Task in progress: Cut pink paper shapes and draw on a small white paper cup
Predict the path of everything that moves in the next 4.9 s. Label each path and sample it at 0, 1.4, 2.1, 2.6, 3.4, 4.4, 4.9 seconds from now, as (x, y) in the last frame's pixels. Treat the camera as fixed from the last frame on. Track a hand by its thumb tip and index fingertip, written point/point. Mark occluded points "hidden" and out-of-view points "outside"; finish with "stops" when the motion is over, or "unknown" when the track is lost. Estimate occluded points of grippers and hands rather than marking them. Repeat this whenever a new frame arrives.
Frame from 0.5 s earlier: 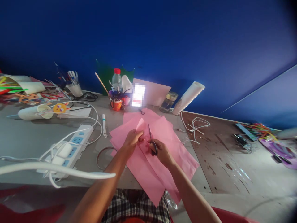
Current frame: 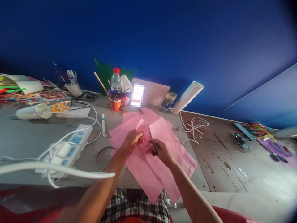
black-handled scissors: (152, 142) (158, 150) (161, 130) (160, 131) (159, 132) (155, 127) (150, 130)
pink paper circle: hidden (144, 130) (147, 133) (149, 129) (149, 137) (145, 129) (136, 125)
right hand: (148, 143)/(149, 143) (154, 149)/(153, 150) (155, 133)/(156, 127) unknown

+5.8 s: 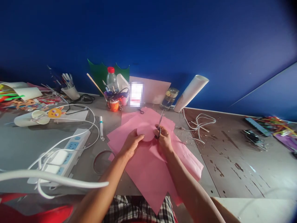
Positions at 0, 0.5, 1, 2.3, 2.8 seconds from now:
black-handled scissors: (159, 127) (156, 130) (147, 136) stops
pink paper circle: (147, 131) (145, 133) (135, 129) stops
left hand: (147, 135)/(146, 132) (141, 130)/(138, 131) stops
right hand: (154, 130)/(155, 126) (151, 133)/(152, 129) (144, 138)/(143, 136) stops

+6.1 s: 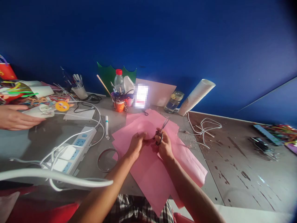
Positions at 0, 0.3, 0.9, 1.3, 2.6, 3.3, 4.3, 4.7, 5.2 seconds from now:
black-handled scissors: (161, 132) (161, 132) (161, 132) (157, 133) (152, 138) stops
pink paper circle: (149, 131) (149, 133) (141, 128) (140, 128) (140, 131) stops
left hand: (149, 132)/(147, 134) (150, 132)/(150, 135) (140, 127)/(138, 127) (143, 128)/(140, 128) (144, 129)/(140, 131) (144, 130)/(141, 131) stops
right hand: (155, 135)/(157, 130) (155, 135)/(157, 130) (156, 134)/(157, 130) (152, 137)/(154, 131) (151, 142)/(149, 137) stops

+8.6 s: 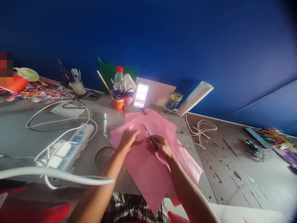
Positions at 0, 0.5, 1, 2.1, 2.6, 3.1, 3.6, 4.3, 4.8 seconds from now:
black-handled scissors: (151, 138) (151, 138) (151, 137) (151, 137) (153, 136) (157, 132) (160, 131) stops
pink paper circle: (138, 131) (137, 131) (138, 131) (137, 131) (137, 130) (138, 126) (150, 133) (151, 133) (149, 130)
left hand: (140, 132)/(136, 133) (140, 132)/(136, 132) (140, 131)/(136, 132) (140, 131)/(136, 131) (139, 129)/(136, 130) (135, 125)/(139, 127) (148, 129)/(151, 135) (148, 134)/(144, 137) (149, 135)/(147, 135)
right hand: (149, 142)/(148, 140) (150, 142)/(148, 139) (148, 142)/(148, 140) (149, 141)/(148, 140) (152, 139)/(150, 138) (153, 135)/(152, 132) (154, 134)/(156, 129) stops

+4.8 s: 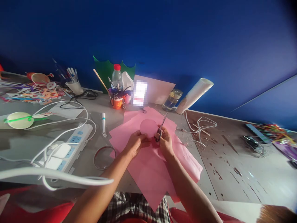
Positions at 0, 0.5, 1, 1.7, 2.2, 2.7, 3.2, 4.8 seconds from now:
black-handled scissors: (161, 129) (159, 130) (158, 131) (158, 131) (150, 136) stops
pink paper circle: (148, 128) (147, 133) (142, 126) (146, 132) (137, 126) stops
left hand: (149, 134)/(146, 134) (147, 132)/(142, 134) (146, 131)/(142, 131) (151, 134)/(146, 136) (142, 127)/(140, 130) (141, 125)/(139, 130) (139, 124)/(138, 133) (144, 128)/(143, 133)
right hand: (154, 133)/(158, 126) (154, 135)/(156, 127) (153, 134)/(154, 127) (153, 135)/(155, 128) (147, 141)/(146, 136) unknown

